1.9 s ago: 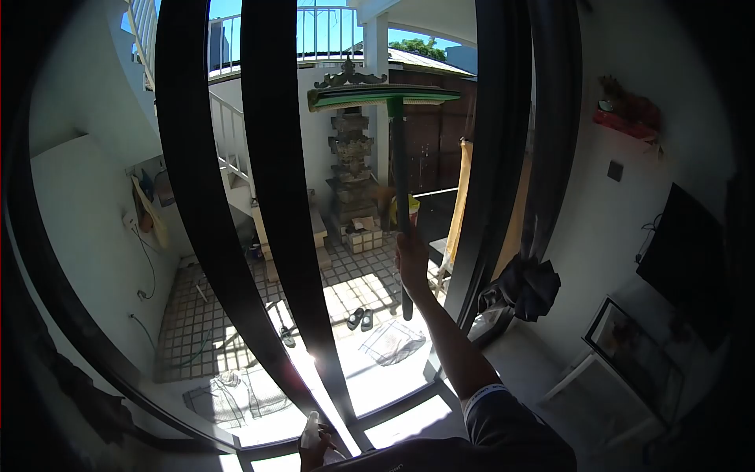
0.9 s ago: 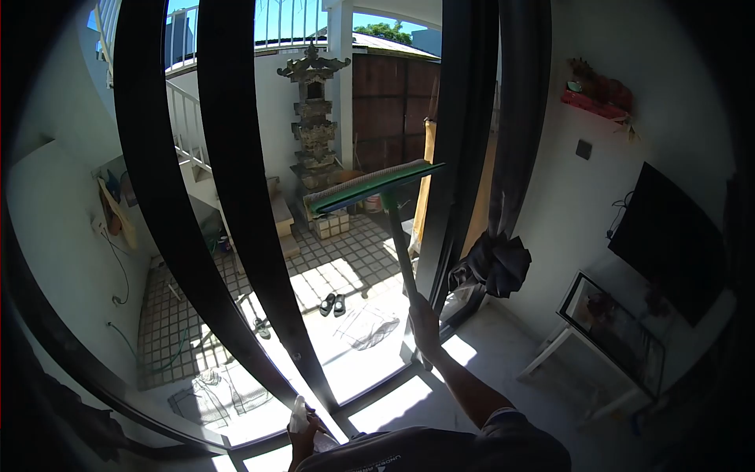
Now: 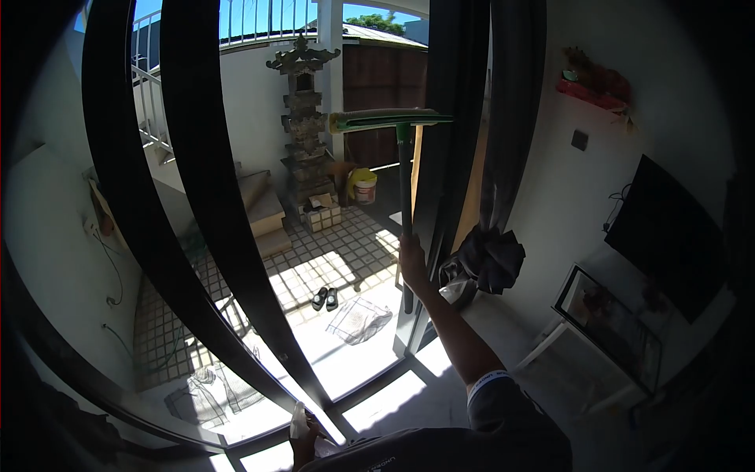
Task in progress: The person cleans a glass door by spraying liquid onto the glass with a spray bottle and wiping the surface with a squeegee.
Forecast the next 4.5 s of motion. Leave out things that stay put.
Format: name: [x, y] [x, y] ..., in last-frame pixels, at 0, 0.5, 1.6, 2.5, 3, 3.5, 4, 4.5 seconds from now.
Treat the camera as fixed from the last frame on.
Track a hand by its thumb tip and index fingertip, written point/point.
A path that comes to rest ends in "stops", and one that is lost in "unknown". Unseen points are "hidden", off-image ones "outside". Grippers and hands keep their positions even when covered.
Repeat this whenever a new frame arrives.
green long-handled squeegee: [405, 163] [388, 319] [438, 114] [416, 316] [447, 68] [456, 68] [419, 252] [405, 306]
translucent spray bottle with white nozzle: [302, 425] [342, 405] [376, 410] [393, 400] [387, 413] [381, 414] [390, 403] [357, 411]
left hand: [315, 426]/[301, 409] [357, 405]/[338, 386] [392, 401]/[366, 392] [405, 395]/[388, 382] [401, 403]/[378, 394] [396, 407]/[371, 397] [402, 402]/[387, 393] [371, 410]/[360, 402]
right hand: [403, 238]/[403, 240] [414, 367]/[416, 368] [451, 181]/[450, 176] [449, 359]/[452, 358] [459, 137]/[450, 145] [459, 127]/[452, 139] [428, 301]/[430, 303] [427, 357]/[427, 360]

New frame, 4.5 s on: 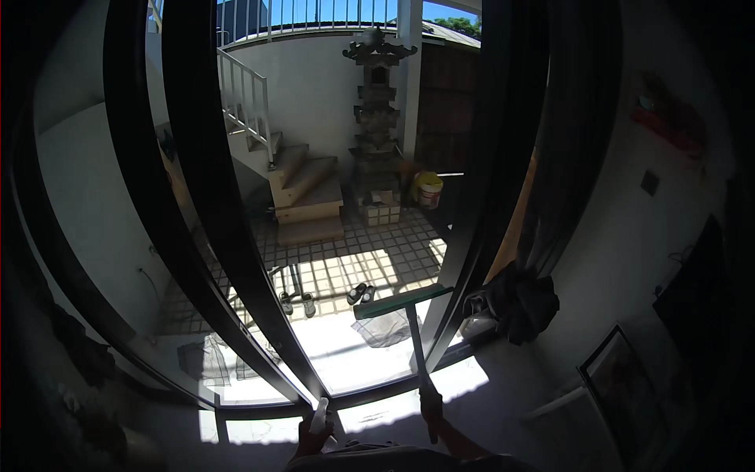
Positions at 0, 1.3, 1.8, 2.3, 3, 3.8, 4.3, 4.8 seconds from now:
green long-handled squeegee: [415, 329] [339, 164] [348, 360] [392, 275] [418, 247] [438, 278] [462, 175] [442, 299]
translucent spray bottle with white nozzle: [319, 420] [232, 419] [240, 420] [230, 421] [263, 420] [326, 426] [322, 431] [330, 429]
left hand: [332, 424]/[326, 412] [239, 424]/[235, 403] [249, 427]/[246, 406] [239, 425]/[238, 403] [277, 423]/[273, 407] [340, 428]/[335, 416] [337, 429]/[320, 408] [348, 429]/[339, 417]
right hand: [419, 388]/[419, 391] [322, 265]/[332, 264] [346, 409]/[351, 413] [371, 353]/[372, 354] [399, 317]/[402, 320] [439, 344]/[440, 345] [453, 252]/[458, 251] [438, 351]/[439, 353]

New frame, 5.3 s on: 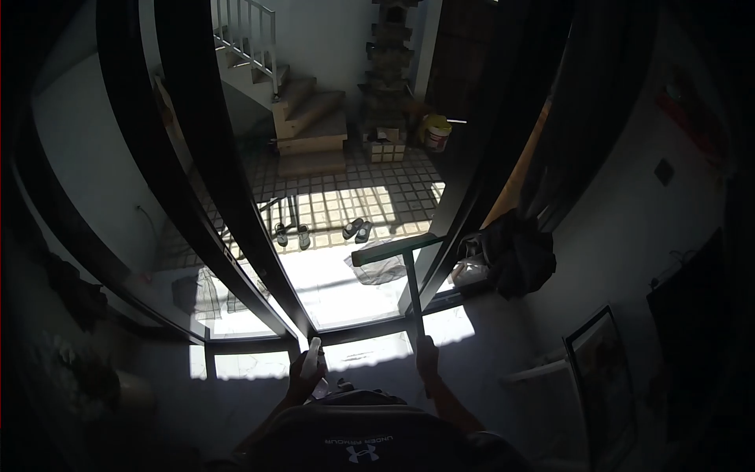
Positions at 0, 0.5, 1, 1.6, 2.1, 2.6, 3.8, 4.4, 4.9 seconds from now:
green long-handled squeegee: [412, 277] [364, 81] [335, 241] [357, 287] [372, 166] [340, 310] [410, 257] [418, 257] [456, 191]
translucent spray bottle with white nozzle: [311, 365] [291, 371] [273, 361] [249, 339] [231, 351] [218, 360] [288, 341] [321, 338] [324, 344]
left hand: [324, 367]/[318, 352] [304, 370]/[295, 356] [286, 362]/[280, 351] [260, 341]/[260, 326] [241, 355]/[239, 332] [229, 368]/[226, 343] [300, 344]/[297, 315] [336, 340]/[332, 328] [341, 346]/[327, 324]
right hand: [418, 340]/[419, 343] [364, 185]/[367, 190] [346, 294]/[352, 294] [359, 353]/[365, 355] [351, 254]/[347, 259] [337, 356]/[337, 360] [398, 310]/[401, 314] [432, 314]/[434, 318] [446, 245]/[447, 250]

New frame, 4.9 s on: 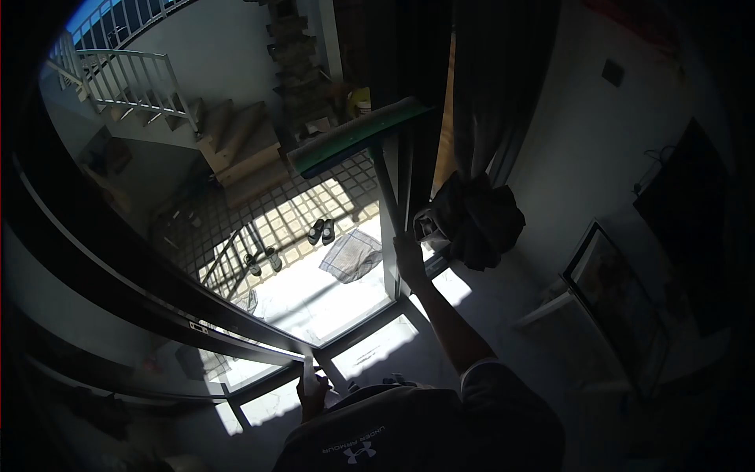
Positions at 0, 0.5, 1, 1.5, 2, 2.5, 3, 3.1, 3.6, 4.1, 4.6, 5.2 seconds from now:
green long-handled squeegee: [383, 177] [385, 269] [383, 272] [371, 54] [381, 210] [381, 296] [257, 177] [246, 181] [291, 286] [324, 344] [267, 237] [290, 269]
translucent spray bottle with white nozzle: [311, 381] [316, 381] [317, 382] [310, 393] [310, 396] [320, 387] [283, 406] [271, 410] [245, 430] [246, 433] [245, 424] [245, 422]
left hand: [327, 379]/[307, 360] [332, 379]/[313, 360] [330, 377]/[321, 368] [325, 390]/[304, 370] [324, 392]/[314, 382] [333, 389]/[318, 368] [292, 403]/[280, 389] [281, 411]/[270, 397] [254, 430]/[251, 422] [255, 435]/[250, 422] [256, 426]/[246, 405] [257, 424]/[247, 406]
right hand: [393, 239]/[397, 242] [401, 318]/[406, 317] [410, 318]/[415, 320] [388, 156]/[392, 158] [388, 271]/[389, 274] [412, 344]/[418, 345] [289, 280]/[294, 282] [277, 280]/[281, 283] [296, 337]/[303, 341] [340, 382]/[346, 383] [285, 309]/[292, 311] [295, 314]/[301, 318]

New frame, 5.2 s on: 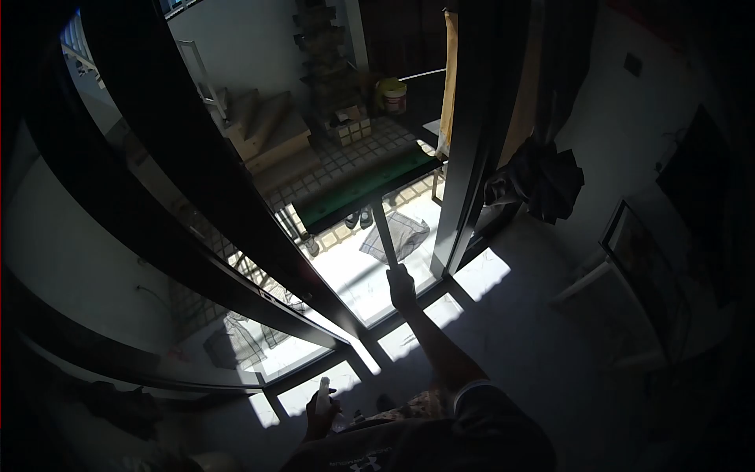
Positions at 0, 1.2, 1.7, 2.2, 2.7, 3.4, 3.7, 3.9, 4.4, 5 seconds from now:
green long-handled squeegee: [382, 224] [427, 90] [424, 214] [424, 289] [444, 123] [446, 216] [436, 276] [433, 300] [413, 181] [407, 316]
translucent spray bottle with white nozzle: [323, 401] [338, 386] [367, 378] [395, 376] [399, 358] [392, 371] [392, 373] [384, 378] [344, 388] [318, 398]
left hand: [339, 401]/[326, 382] [352, 387]/[339, 363] [383, 379]/[373, 361] [409, 379]/[405, 373] [410, 362]/[403, 335] [406, 374]/[399, 363] [408, 377]/[403, 369] [396, 381]/[394, 372] [358, 391]/[354, 371] [332, 401]/[328, 378]
right hand: [387, 271]/[393, 275] [438, 179]/[441, 188] [424, 247]/[429, 250] [439, 322]/[443, 326] [469, 182]/[473, 187] [450, 243]/[455, 249] [445, 310]/[449, 315] [449, 332]/[454, 338] [426, 246]/[431, 254] [417, 350]/[420, 360]

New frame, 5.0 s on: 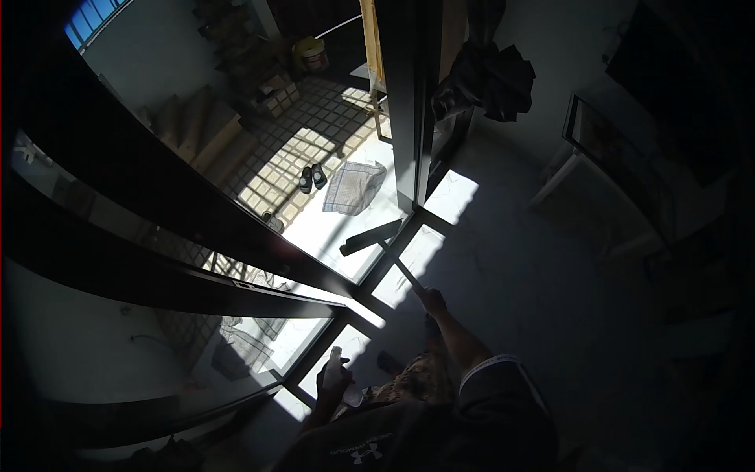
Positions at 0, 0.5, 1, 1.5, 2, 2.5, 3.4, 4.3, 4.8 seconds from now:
green long-handled squeegee: [393, 256] [458, 238] [514, 187] [485, 180] [447, 177] [421, 156] [413, 230] [383, 182] [393, 239]
translucent spray bottle with white nozzle: [335, 373] [366, 366] [390, 366] [410, 365] [423, 368] [411, 284] [403, 283] [402, 294] [400, 292]
left hand: [350, 371]/[337, 349] [374, 374]/[370, 362] [426, 373]/[417, 366] [424, 378]/[414, 367] [421, 377]/[423, 366] [420, 285]/[418, 278] [401, 274]/[395, 268] [403, 287]/[387, 278] [401, 286]/[385, 278]
right hand: [415, 287]/[422, 297] [461, 305]/[464, 316] [514, 253]/[520, 260] [507, 238]/[509, 242] [474, 228]/[472, 229] [426, 196]/[424, 201] [422, 253]/[424, 261] [391, 205]/[392, 198] [408, 263]/[409, 265]

